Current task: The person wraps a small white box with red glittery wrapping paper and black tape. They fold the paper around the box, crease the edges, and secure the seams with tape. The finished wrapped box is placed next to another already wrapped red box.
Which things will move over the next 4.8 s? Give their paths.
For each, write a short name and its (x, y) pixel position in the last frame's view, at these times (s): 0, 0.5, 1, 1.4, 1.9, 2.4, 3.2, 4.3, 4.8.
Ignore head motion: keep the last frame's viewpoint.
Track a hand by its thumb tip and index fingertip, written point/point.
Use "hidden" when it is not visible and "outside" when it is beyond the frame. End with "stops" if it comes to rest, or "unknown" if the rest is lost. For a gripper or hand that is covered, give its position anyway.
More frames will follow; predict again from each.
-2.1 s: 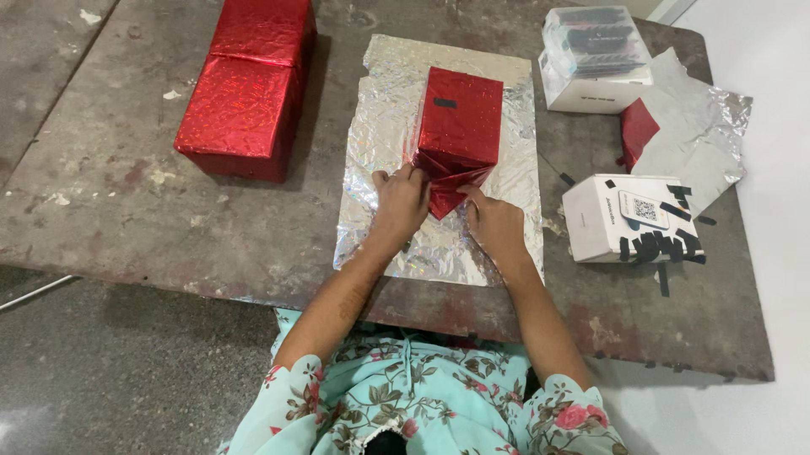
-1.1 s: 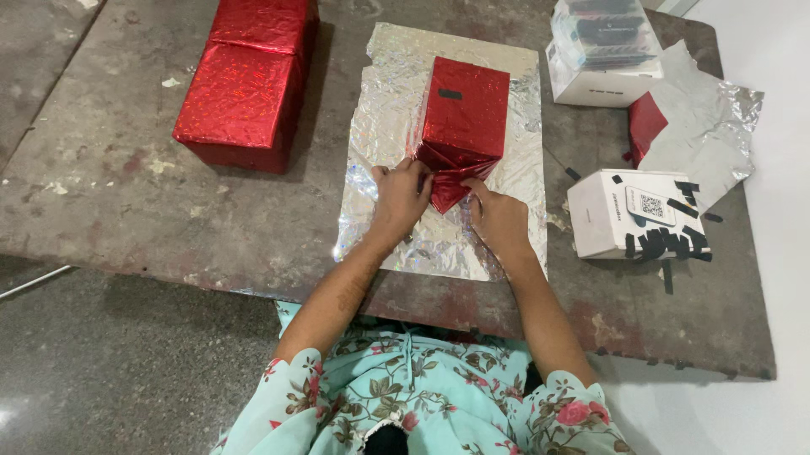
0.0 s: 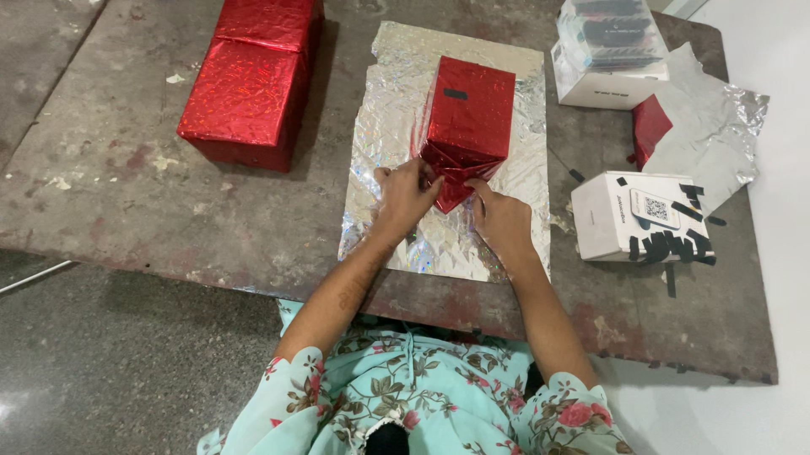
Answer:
left hand: (438, 180)/(428, 178) (457, 206)/(457, 195) (456, 211)/(458, 189) (455, 208)/(450, 191) (453, 207)/(449, 192) (458, 208)/(447, 192) (446, 197)/(436, 199) (426, 166)/(422, 136) (445, 171)/(421, 126)
right hand: (476, 195)/(469, 181) (471, 193)/(470, 182) (479, 192)/(476, 181) (475, 195)/(468, 180) (507, 189)/(501, 178) (475, 206)/(460, 179) (495, 196)/(489, 182) (502, 185)/(510, 161) (486, 182)/(518, 149)

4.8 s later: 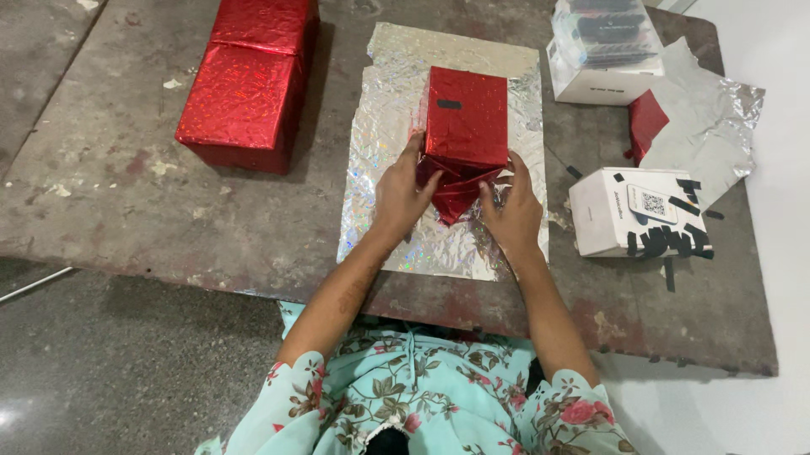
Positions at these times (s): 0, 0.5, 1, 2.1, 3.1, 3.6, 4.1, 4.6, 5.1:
left hand: (441, 174)/(417, 130) (446, 179)/(416, 135) (438, 191)/(408, 134) (429, 182)/(411, 144) (440, 215)/(441, 209) (451, 218)/(443, 210) (447, 223)/(447, 206) (450, 218)/(449, 214) (447, 217)/(448, 213)
right hand: (483, 185)/(513, 151) (463, 187)/(516, 150) (458, 194)/(505, 150) (476, 211)/(462, 191) (491, 207)/(480, 190) (498, 204)/(486, 192) (498, 201)/(486, 191) stops

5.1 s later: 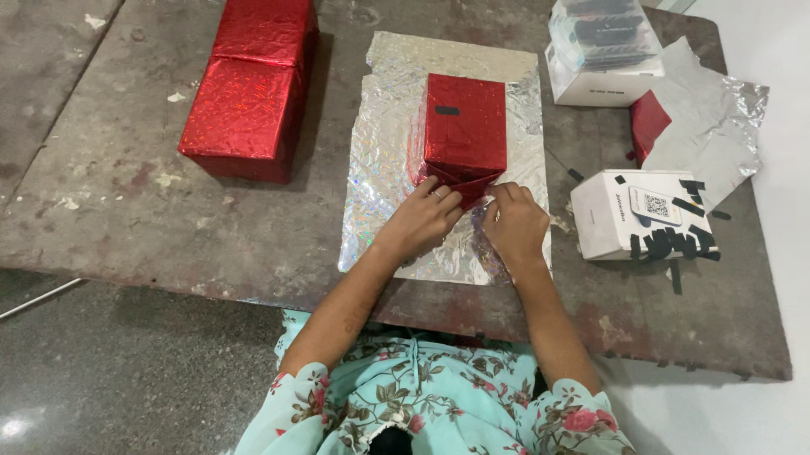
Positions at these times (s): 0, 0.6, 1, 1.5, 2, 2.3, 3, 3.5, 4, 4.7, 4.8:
left hand: (449, 221)/(449, 217) (455, 209)/(458, 187) (442, 202)/(451, 189) (450, 203)/(445, 171) (452, 188)/(421, 122) stops
right hand: (495, 201)/(490, 192) (466, 201)/(472, 192) (464, 199)/(468, 191) (467, 190)/(471, 184) (464, 181)/(469, 178) (474, 184)/(475, 177) (479, 200)/(461, 189) (525, 186)/(517, 174) (721, 266)/(747, 253) (717, 262)/(721, 264) (717, 264)/(720, 264)

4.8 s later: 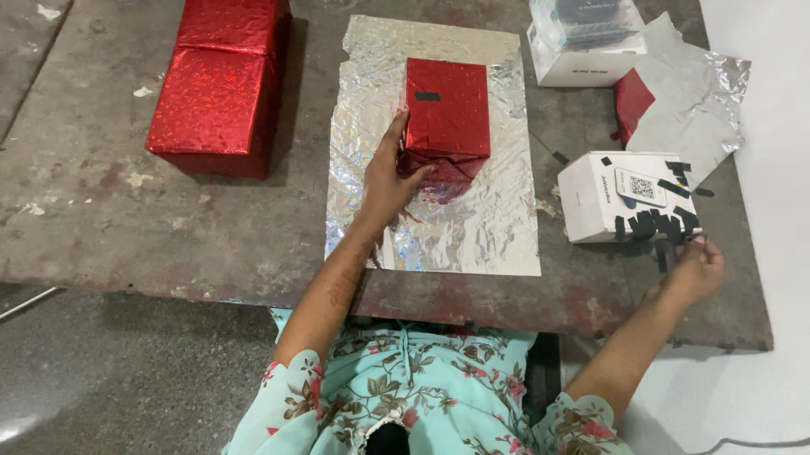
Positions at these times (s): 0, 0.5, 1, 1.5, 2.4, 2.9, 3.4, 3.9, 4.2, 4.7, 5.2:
small box wrapped in red glittery paper: (445, 116) (444, 115) (444, 118) (443, 114) (444, 116) (444, 117) (445, 117) (444, 118) (442, 119) (442, 116) (424, 110)
strip of black tape: (692, 236) (717, 252) (553, 161) hidden hidden hidden hidden (450, 155) (447, 154) (447, 154) hidden
left hand: (433, 169)/(401, 109) (432, 167)/(401, 109) (433, 170)/(401, 111) (432, 171)/(402, 112) (432, 173)/(402, 112) (431, 174)/(402, 112) (433, 172)/(402, 113) (434, 172)/(403, 112) (436, 175)/(437, 132) (424, 177)/(431, 139) (449, 194)/(414, 131)
right hand: (698, 238)/(702, 237) (730, 258)/(743, 254) (571, 170)/(570, 170) (446, 173)/(452, 158) (450, 157)/(462, 144) (449, 159)/(455, 146) (443, 167)/(454, 146) (444, 167)/(457, 140) (449, 165)/(479, 129) (484, 148)/(481, 136) (523, 144)/(488, 121)

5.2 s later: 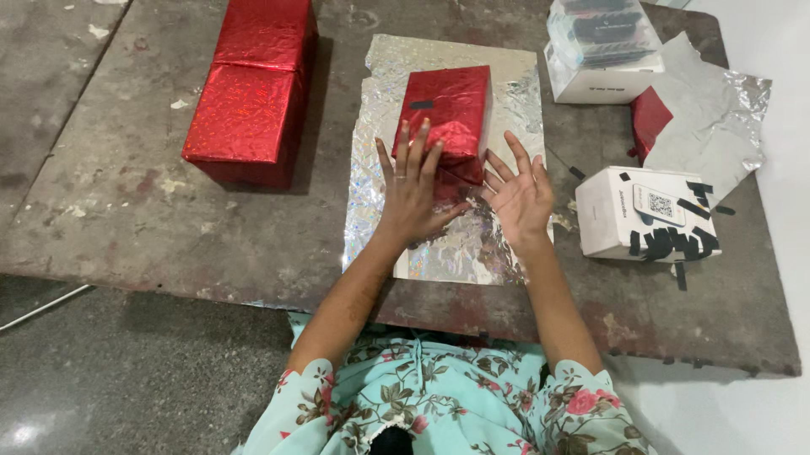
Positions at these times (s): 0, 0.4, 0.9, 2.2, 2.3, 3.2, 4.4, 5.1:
small box wrapped in red glittery paper: (443, 123) (427, 105) (364, 102) outside outside outside (267, 3) outside
left hand: (465, 204)/(433, 141) (431, 172)/(387, 121) (346, 134)/(329, 130) outside/(238, 16) outside/(237, 22) (301, 54)/(207, 7) (294, 54)/(217, 9) (308, 126)/(223, 94)
right hand: (539, 156)/(504, 134) (518, 161)/(491, 136) (471, 173)/(471, 152) (465, 183)/(465, 162) (465, 184)/(466, 163) (461, 188)/(464, 163) (458, 186)/(458, 162) (455, 185)/(457, 163)

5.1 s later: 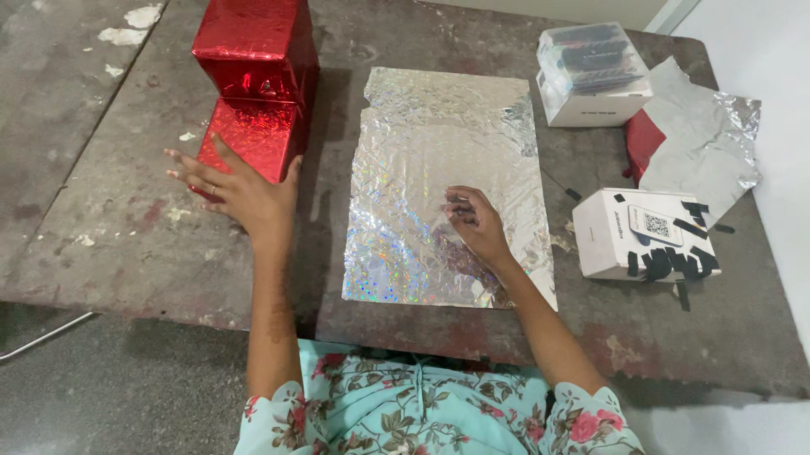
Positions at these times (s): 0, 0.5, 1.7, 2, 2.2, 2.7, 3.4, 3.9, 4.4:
clear plastic container with dark contents: (591, 57) (591, 57) (589, 57) (588, 53) (585, 55) (591, 61) (602, 156) (587, 154) (587, 154)
left hand: (298, 162)/(213, 136) (307, 164)/(232, 143) (462, 242)/(439, 201) (461, 246)/(440, 203) (461, 245)/(440, 202) (459, 243)/(439, 202) stops
right hand: (448, 215)/(449, 193) (449, 216)/(450, 193) (553, 115)/(583, 73) (574, 87)/(578, 74) (573, 95)/(574, 74) (576, 91)/(587, 56) (563, 165)/(566, 164) (572, 114)/(667, 73) (557, 94)/(651, 54)

